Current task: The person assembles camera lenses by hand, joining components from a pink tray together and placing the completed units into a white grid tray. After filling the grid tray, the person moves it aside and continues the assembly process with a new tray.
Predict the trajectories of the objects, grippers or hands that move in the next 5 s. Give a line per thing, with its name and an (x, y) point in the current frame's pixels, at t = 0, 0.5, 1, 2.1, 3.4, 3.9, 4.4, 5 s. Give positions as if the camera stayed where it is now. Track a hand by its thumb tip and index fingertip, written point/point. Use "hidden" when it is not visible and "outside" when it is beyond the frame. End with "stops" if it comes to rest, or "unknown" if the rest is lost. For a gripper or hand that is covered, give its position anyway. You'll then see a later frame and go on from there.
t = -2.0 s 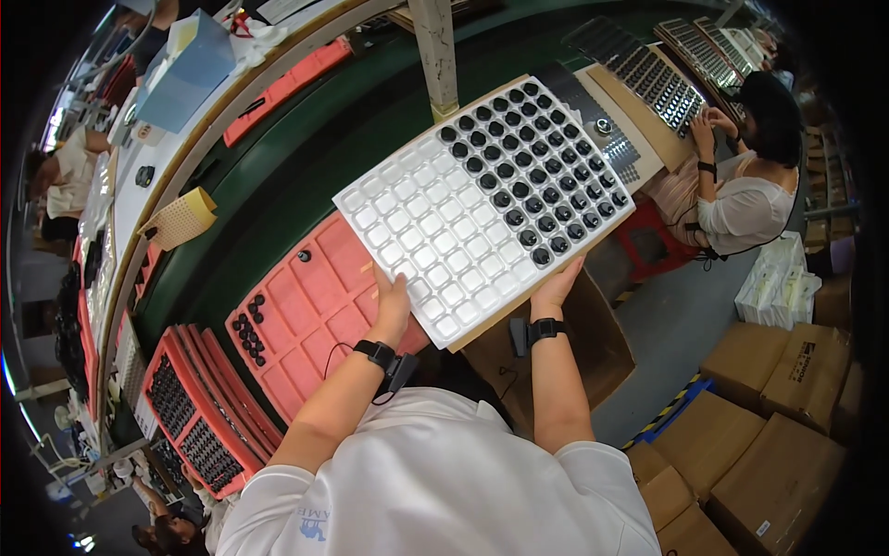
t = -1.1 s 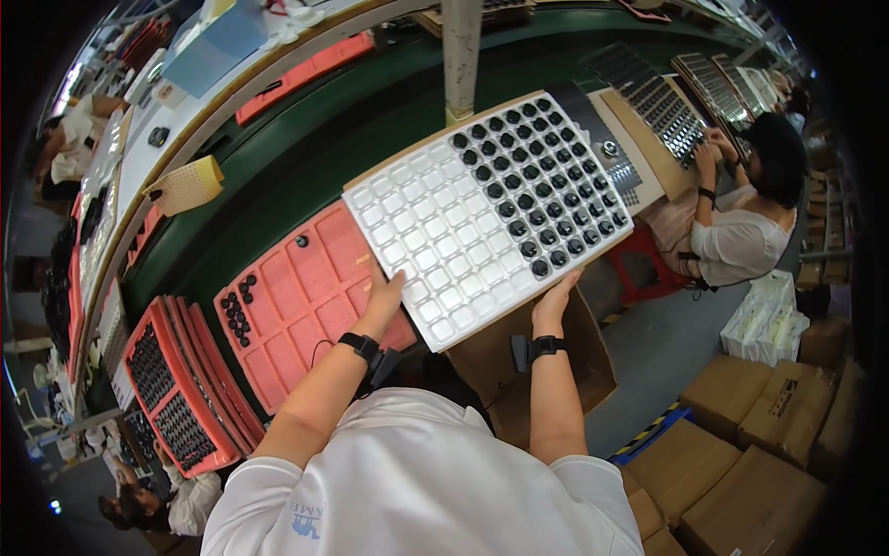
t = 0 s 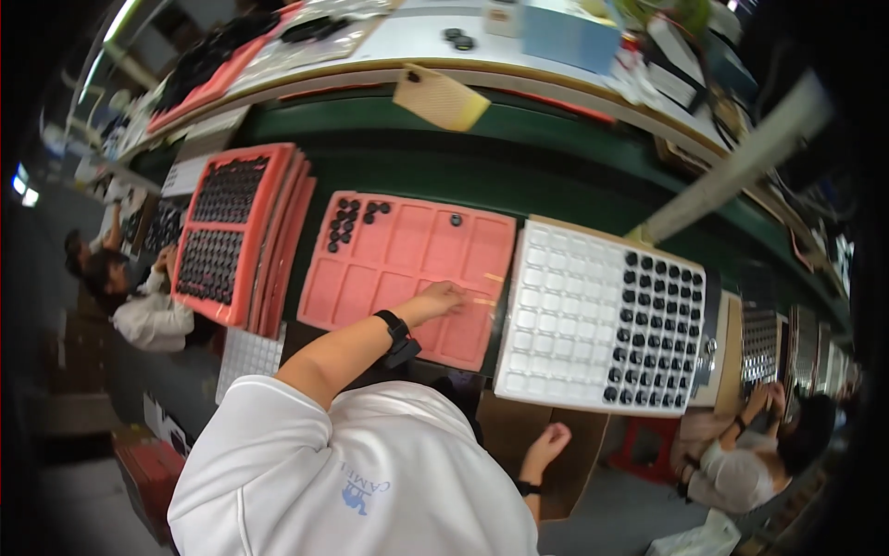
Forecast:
black lens barrel: (456, 220) (456, 220) (466, 223) (358, 243) (357, 250) (356, 253) (353, 257) (363, 247)
black lens cap: hidden hidden hidden (360, 241) (368, 250) stops
left hand: (464, 298)/(464, 298) (328, 307)/(325, 302) (300, 274)/(307, 270) (347, 253)/(361, 226) (346, 265)/(356, 232) (343, 266)/(357, 234) (344, 273)/(357, 238) (350, 256)/(360, 227)
right hand: (550, 427)/(555, 423) (427, 337)/(433, 333) (463, 228)/(474, 221) (356, 255)/(356, 229) (360, 246)/(370, 256) (366, 243)/(376, 262) (364, 250)/(374, 270) (367, 244)/(376, 259)

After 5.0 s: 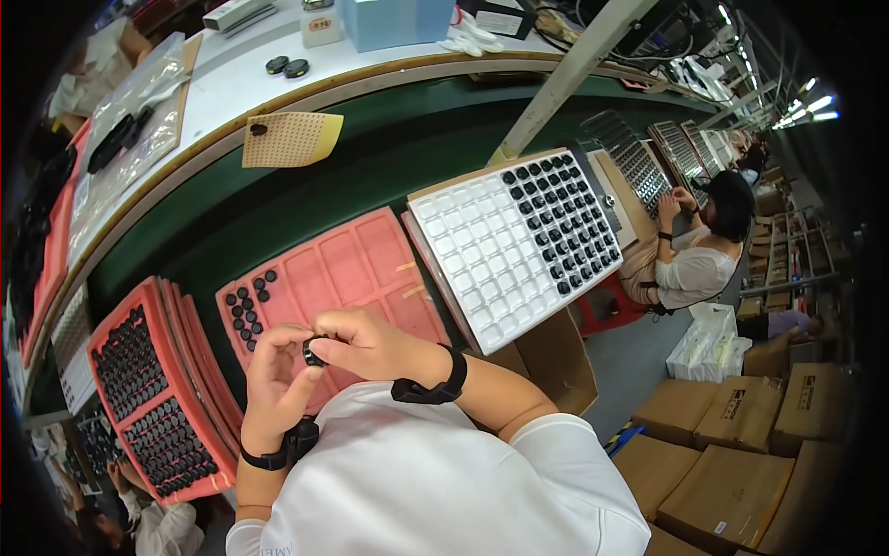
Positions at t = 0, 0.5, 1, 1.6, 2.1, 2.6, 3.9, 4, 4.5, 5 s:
black lens barrel: (314, 352) (319, 358) (316, 355) (414, 212) (422, 214) (424, 224) stops
round black lens component: (251, 346) (251, 346) (251, 346) (251, 346) (251, 346) (251, 346) (248, 354) (248, 354) (245, 356) (122, 320)
left hand: (317, 373)/(300, 337) (320, 377)/(304, 339) (319, 373)/(307, 341) (293, 352)/(290, 332) (285, 362)/(285, 348) (287, 358)/(284, 349) (247, 354)/(244, 359) (244, 354)/(243, 359) (236, 351)/(234, 351) (110, 308)/(107, 300)
right hand: (317, 347)/(333, 352) (338, 353)/(345, 355) (331, 370)/(321, 342) (417, 221)/(420, 212) (427, 219)/(432, 208) (399, 285)/(397, 268) (394, 355)/(397, 335) (393, 354)/(396, 336) stops

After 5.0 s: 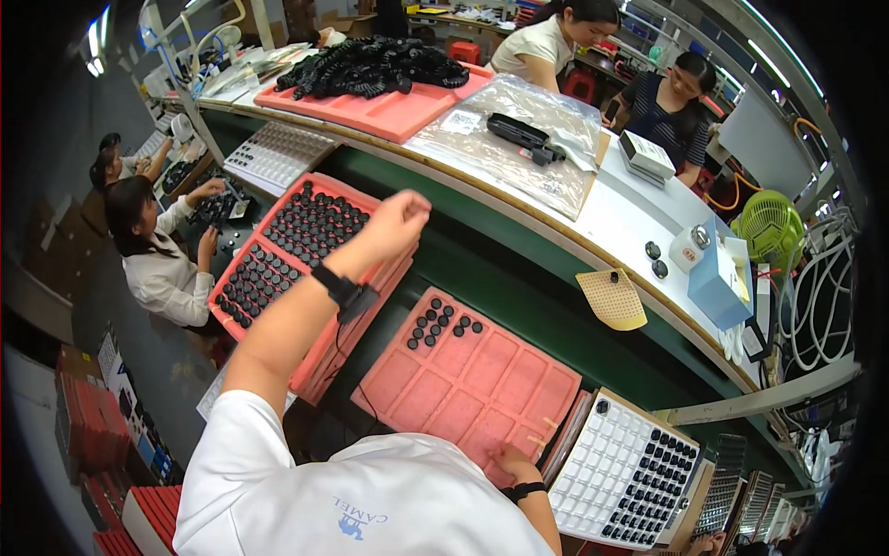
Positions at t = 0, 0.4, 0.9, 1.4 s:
round black lens component: (405, 222) (402, 85) hidden hidden
left hand: (422, 217)/(424, 211) (406, 61)/(407, 62) (412, 51)/(410, 48) (440, 59)/(443, 55)

